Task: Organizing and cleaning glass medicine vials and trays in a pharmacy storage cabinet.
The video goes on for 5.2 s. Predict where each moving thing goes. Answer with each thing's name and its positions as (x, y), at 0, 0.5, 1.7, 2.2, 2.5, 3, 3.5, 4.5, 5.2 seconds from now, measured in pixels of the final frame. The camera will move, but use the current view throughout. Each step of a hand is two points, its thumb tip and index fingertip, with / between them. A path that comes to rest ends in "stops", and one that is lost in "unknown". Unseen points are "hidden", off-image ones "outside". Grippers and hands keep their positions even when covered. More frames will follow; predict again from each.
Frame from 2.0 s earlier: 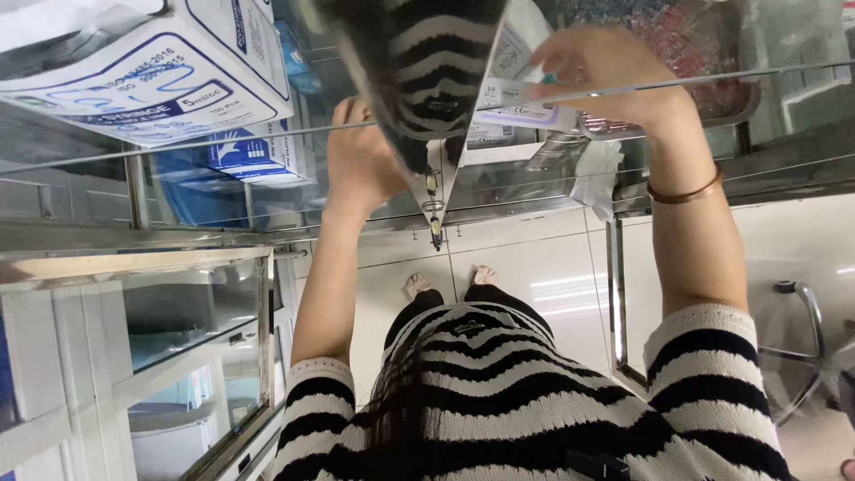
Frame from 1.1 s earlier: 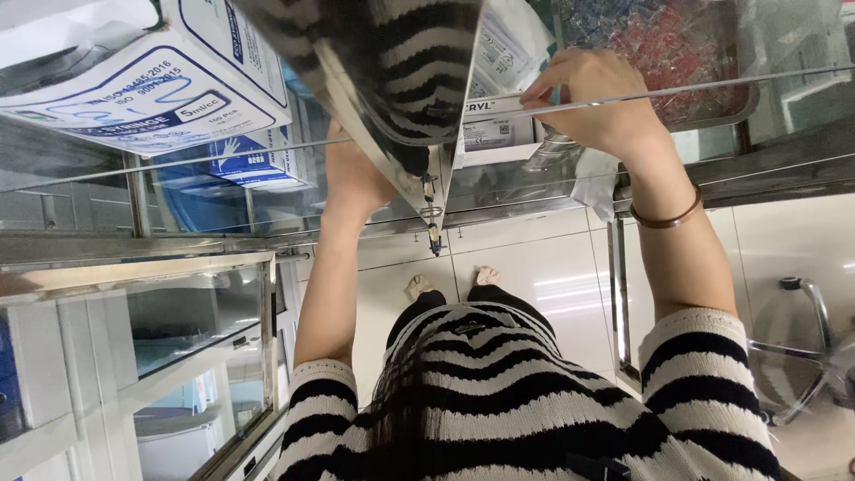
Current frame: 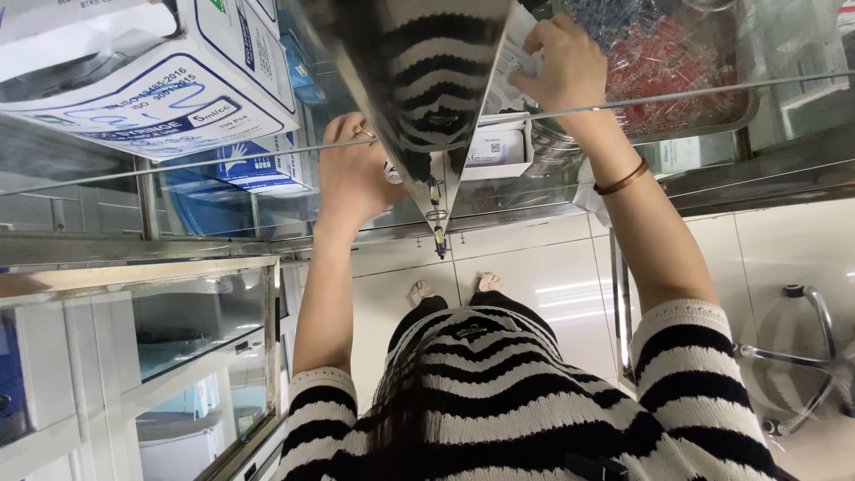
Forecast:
white and lilac suture packet: (513, 61) (568, 63) (496, 138) (487, 150) (484, 153) (475, 153) (486, 149) hidden hidden
white and lilac suture packet: hidden (502, 61) (502, 61) (502, 61) (502, 61) (502, 61) (492, 56) (531, 121) (513, 145)
left hand: (416, 178)/(406, 142) (417, 178)/(405, 139) (415, 172)/(405, 136) (406, 168)/(399, 139) (407, 168)/(400, 140) (406, 160)/(402, 139) (409, 168)/(401, 136) (413, 180)/(402, 145) (405, 185)/(398, 152)
right hand: (516, 80)/(531, 52) (581, 11)/(584, 7) (534, 129)/(536, 136) (528, 146)/(504, 141) (511, 140)/(484, 135) (510, 151)/(482, 159) (498, 96)/(519, 66) (530, 114)/(508, 95) (554, 125)/(570, 131)

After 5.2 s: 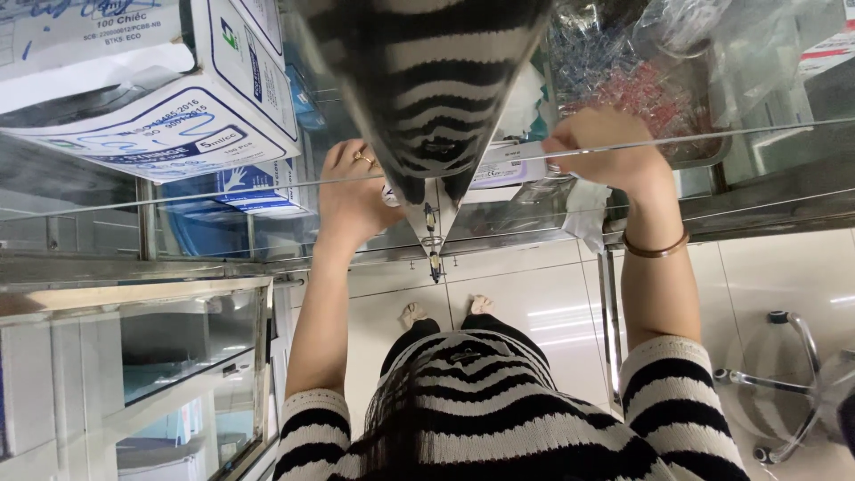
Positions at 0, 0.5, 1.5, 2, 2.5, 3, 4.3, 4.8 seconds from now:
small white suture box with handwritten lid: (474, 184) (473, 185) (464, 188) (476, 190) (470, 191) (475, 190) (374, 184) (384, 184)
white and lilac suture packet: (510, 166) (488, 181) (488, 181) hidden hidden hidden hidden hidden
white and lilac suture packet: hidden hidden (540, 156) (510, 173) (501, 174) (493, 180) hidden hidden
left hand: (406, 201)/(400, 170) (407, 208)/(404, 164) (413, 205)/(404, 168) (411, 204)/(405, 171) (413, 203)/(408, 165) (415, 207)/(409, 167) (328, 194)/(343, 149) (323, 200)/(330, 157)
right hand: (549, 147)/(565, 153) (506, 120)/(510, 112) (526, 138)/(514, 136) (535, 145)/(548, 127) (533, 172)/(534, 153) (507, 167)/(526, 135) (489, 174)/(472, 142) (473, 211)/(470, 190)

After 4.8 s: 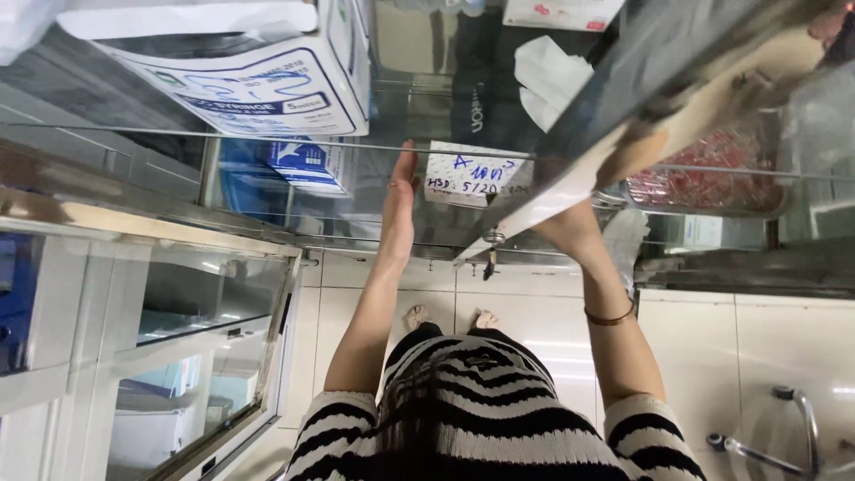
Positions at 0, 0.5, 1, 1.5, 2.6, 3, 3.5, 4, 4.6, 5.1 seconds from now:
small white suture box with handwritten lid: (478, 174) (442, 108) (462, 101) (462, 101) (504, 81) (514, 76) outside hidden hidden hidden
white wiping tissue: (550, 80) (550, 80) (595, 85) (567, 108) (564, 176) (576, 177) (590, 178) (555, 94) (513, 176) (586, 237)
left hand: (397, 182)/(404, 144) (387, 180)/(377, 150) (412, 185)/(393, 150) (420, 184)/(407, 152) (439, 147)/(433, 94) (470, 82)/(469, 32) outside (488, 112)/(480, 59) (409, 209)/(400, 180) (409, 209)/(403, 184)
right hand: (524, 220)/(526, 199) (473, 139)/(496, 82) (534, 118)/(555, 73) (556, 136)/(556, 96) (549, 205)/(535, 162) (555, 201)/(549, 165) (561, 199)/(558, 161) (534, 110)/(540, 73) (490, 196)/(463, 169) (585, 258)/(558, 234)

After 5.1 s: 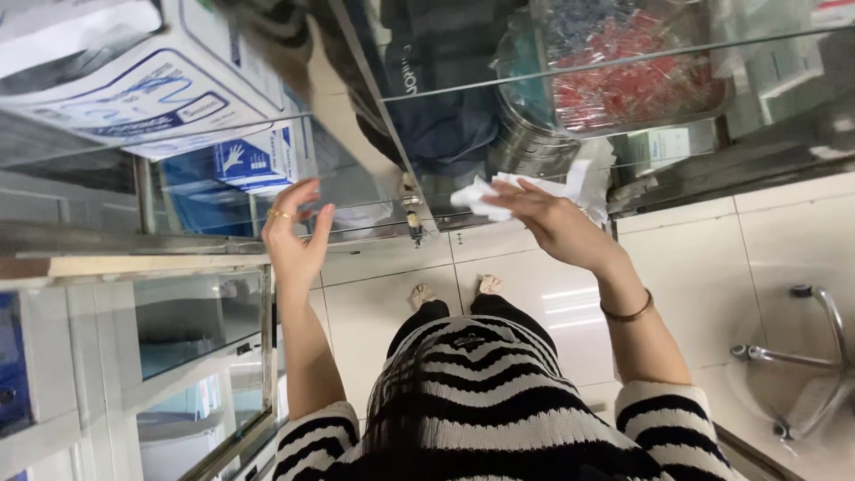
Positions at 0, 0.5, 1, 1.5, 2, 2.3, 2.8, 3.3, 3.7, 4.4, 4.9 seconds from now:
white wiping tissue: (508, 196) (586, 165) (685, 149) outside outside outside (618, 57) (514, 174) (439, 64) (423, 48) (495, 199)
left hand: (329, 206)/(314, 183) (348, 194)/(333, 191) (337, 198)/(328, 183) (344, 192)/(336, 175) (331, 203)/(322, 185) (334, 206)/(325, 188) (345, 203)/(340, 186) (346, 209)/(344, 196) (328, 221)/(326, 212) stops
right hand: (517, 217)/(483, 199) (582, 195)/(554, 156) (678, 171)/(668, 134) outside outside outside (660, 152)/(525, 94) (535, 206)/(505, 173) (453, 110)/(427, 64) (435, 84)/(426, 42) (510, 231)/(493, 203)

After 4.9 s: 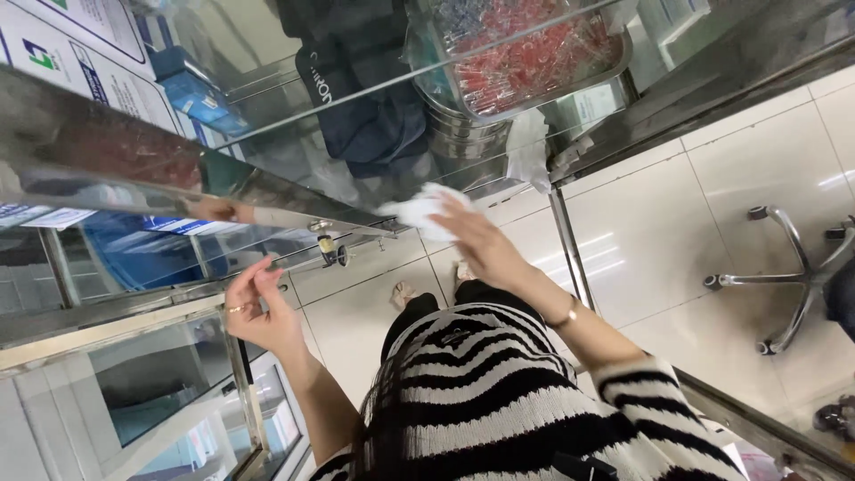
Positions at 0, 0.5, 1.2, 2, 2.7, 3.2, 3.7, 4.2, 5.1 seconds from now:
white wiping tissue: (430, 212) (523, 143) (505, 173) stops
small clear ampoule with red print: hidden hidden hidden outside outside outside stops
left hand: (262, 270)/(259, 263) (260, 270)/(257, 265) (261, 264)/(256, 259) (244, 278)/(242, 273) (245, 281)/(242, 274) (246, 280)/(243, 272) (249, 273)/(245, 266) (266, 256)/(263, 249) (269, 268)/(266, 262)
right hand: (455, 239)/(431, 215) (507, 153)/(526, 128) (517, 129)/(511, 127) outside outside (298, 4)/outside outside (491, 48)/(497, 35) (496, 51)/(496, 39)

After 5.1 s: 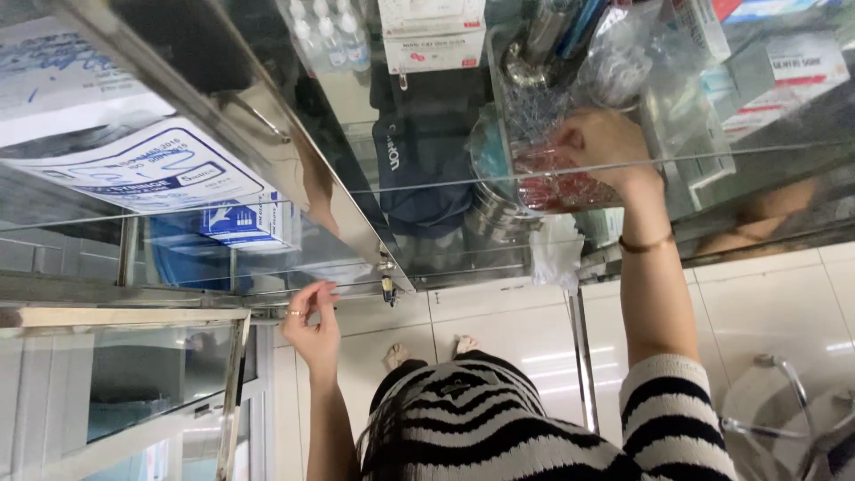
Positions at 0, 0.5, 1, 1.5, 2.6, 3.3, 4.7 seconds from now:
small clear ampoule with red print: (541, 151) (426, 64) (406, 73) (412, 81) (415, 79) (415, 79) hidden
left hand: (324, 290)/(322, 284) (310, 303)/(310, 297) (282, 324)/(280, 317) (286, 312)/(284, 305) (288, 306)/(287, 300) (307, 290)/(306, 283) (289, 301)/(289, 294)
right hand: (560, 153)/(561, 144) (430, 79)/(424, 77) (406, 82)/(412, 75) (409, 81)/(413, 77) (457, 98)/(461, 81) (557, 125)/(579, 125) (433, 82)/(441, 66)

